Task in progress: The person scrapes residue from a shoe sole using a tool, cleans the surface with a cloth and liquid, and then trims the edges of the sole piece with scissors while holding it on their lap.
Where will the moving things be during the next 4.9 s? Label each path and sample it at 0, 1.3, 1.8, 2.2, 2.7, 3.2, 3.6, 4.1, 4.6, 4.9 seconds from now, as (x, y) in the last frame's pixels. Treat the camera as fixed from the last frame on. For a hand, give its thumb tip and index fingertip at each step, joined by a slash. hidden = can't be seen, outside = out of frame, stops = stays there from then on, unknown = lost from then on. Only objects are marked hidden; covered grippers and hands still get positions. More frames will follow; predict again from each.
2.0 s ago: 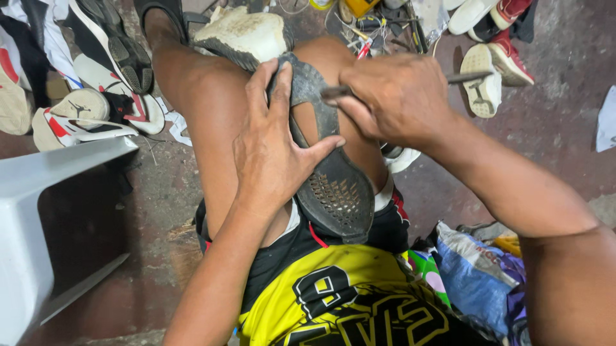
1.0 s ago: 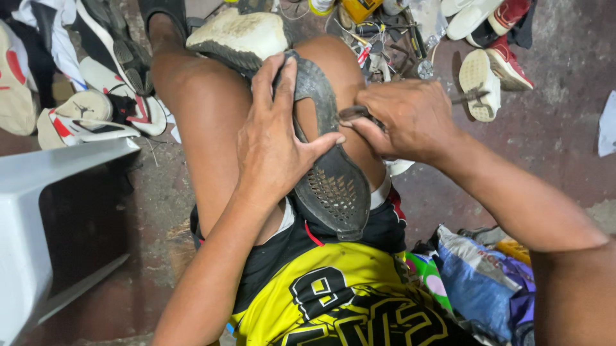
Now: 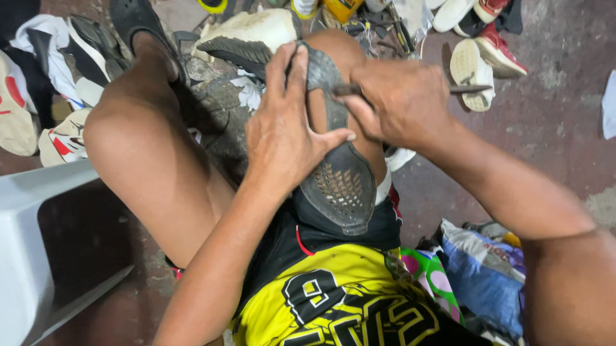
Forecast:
dark gray rubber shoe sole: (331, 141) (341, 151) (341, 146) (339, 145) stops
rusty metal scissors: (400, 89) (415, 127) (395, 97) (406, 93) (405, 118) (407, 116) (408, 121) (406, 115) (405, 136) (406, 133)
left hand: (348, 137)/(299, 49) (352, 162)/(328, 48) (351, 158)/(321, 44) (351, 160)/(316, 46) (353, 161)/(313, 46) (351, 163)/(311, 49) (352, 163)/(313, 49) (351, 162)/(314, 46) stops
right hand: (342, 107)/(361, 92) (364, 134)/(382, 121) (348, 114)/(370, 77) (359, 99)/(374, 84) (365, 118)/(376, 104) (365, 122)/(374, 104) (363, 128)/(372, 112) (361, 119)/(372, 103) (358, 142)/(368, 127) (359, 139)/(367, 125)

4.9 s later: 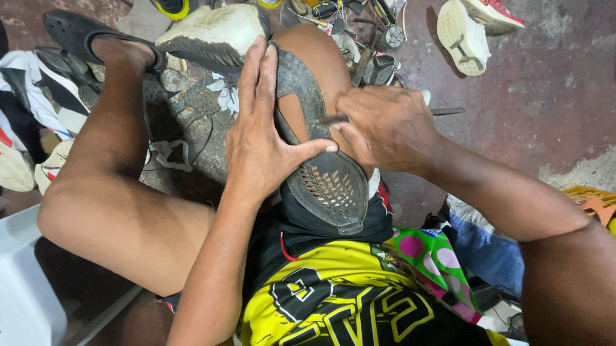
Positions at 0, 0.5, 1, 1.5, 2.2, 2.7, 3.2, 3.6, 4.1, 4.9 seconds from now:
rusty metal scissors: (384, 116) (368, 82) (371, 81) (375, 87) (387, 97) (383, 90) (384, 105) (388, 112) (391, 114) (370, 94)
left hand: (332, 153)/(266, 47) (335, 152)/(266, 46) (333, 153)/(265, 48) (336, 150)/(285, 51) (337, 151)/(284, 53) (337, 148)/(282, 54) (334, 146)/(282, 50) (332, 147)/(278, 60) (337, 151)/(281, 50) (339, 153)/(280, 52)
right hand: (338, 130)/(343, 115) (319, 117)/(335, 43) (334, 97)/(344, 63) (326, 106)/(339, 80) (339, 106)/(347, 94) (340, 102)/(350, 89) (342, 109)/(348, 96) (349, 124)/(354, 109) (342, 130)/(349, 111) (327, 113)/(335, 76)

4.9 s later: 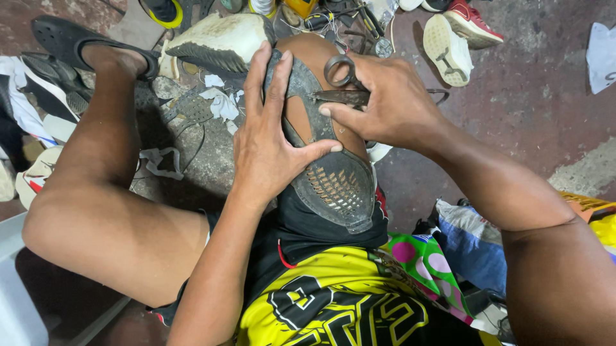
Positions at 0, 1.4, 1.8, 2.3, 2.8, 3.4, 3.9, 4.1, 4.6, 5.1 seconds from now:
dark gray rubber shoe sole: (320, 142) (324, 141) (327, 132) (324, 126) (322, 122) (320, 126) stops
rusty metal scissors: (371, 95) (393, 144) (393, 135) (386, 124) (385, 118) (382, 88) (390, 88) (379, 81) (385, 101) (391, 103)
left hand: (338, 153)/(286, 52) (314, 107)/(325, 89) (314, 101)/(323, 84) (308, 85)/(313, 65) (320, 138)/(325, 47) (330, 162)/(311, 22) (329, 165)/(313, 28) (329, 162)/(311, 24) (327, 165)/(315, 28) (328, 166)/(316, 28)
right hand: (329, 113)/(338, 77) (361, 160)/(362, 138) (364, 148)/(363, 132) (354, 135)/(358, 123) (353, 131)/(357, 117) (345, 100)/(349, 85) (350, 103)/(353, 91) (338, 96)/(340, 76) (350, 114)/(352, 96) (357, 122)/(360, 106)

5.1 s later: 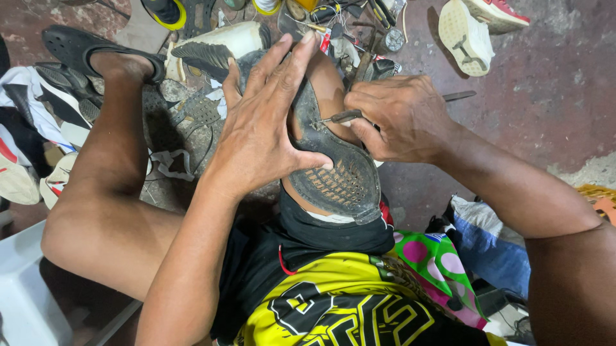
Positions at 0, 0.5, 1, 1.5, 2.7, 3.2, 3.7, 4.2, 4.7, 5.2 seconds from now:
rusty metal scissors: (393, 108) (380, 80) (383, 91) (395, 108) (394, 117) (383, 103) (393, 118) (402, 125) (382, 102) (388, 121)
left hand: (327, 175)/(305, 37) (330, 176)/(303, 37) (330, 179)/(306, 41) (326, 180)/(310, 44) (320, 182)/(307, 42) stops
right hand: (357, 128)/(359, 111) (336, 100)/(336, 81) (341, 112)/(344, 91) (353, 132)/(350, 110) (352, 145)/(358, 122) (339, 128)/(349, 112) (357, 146)/(356, 124) (365, 151)/(369, 133) (338, 131)/(348, 110) (352, 148)/(356, 125)

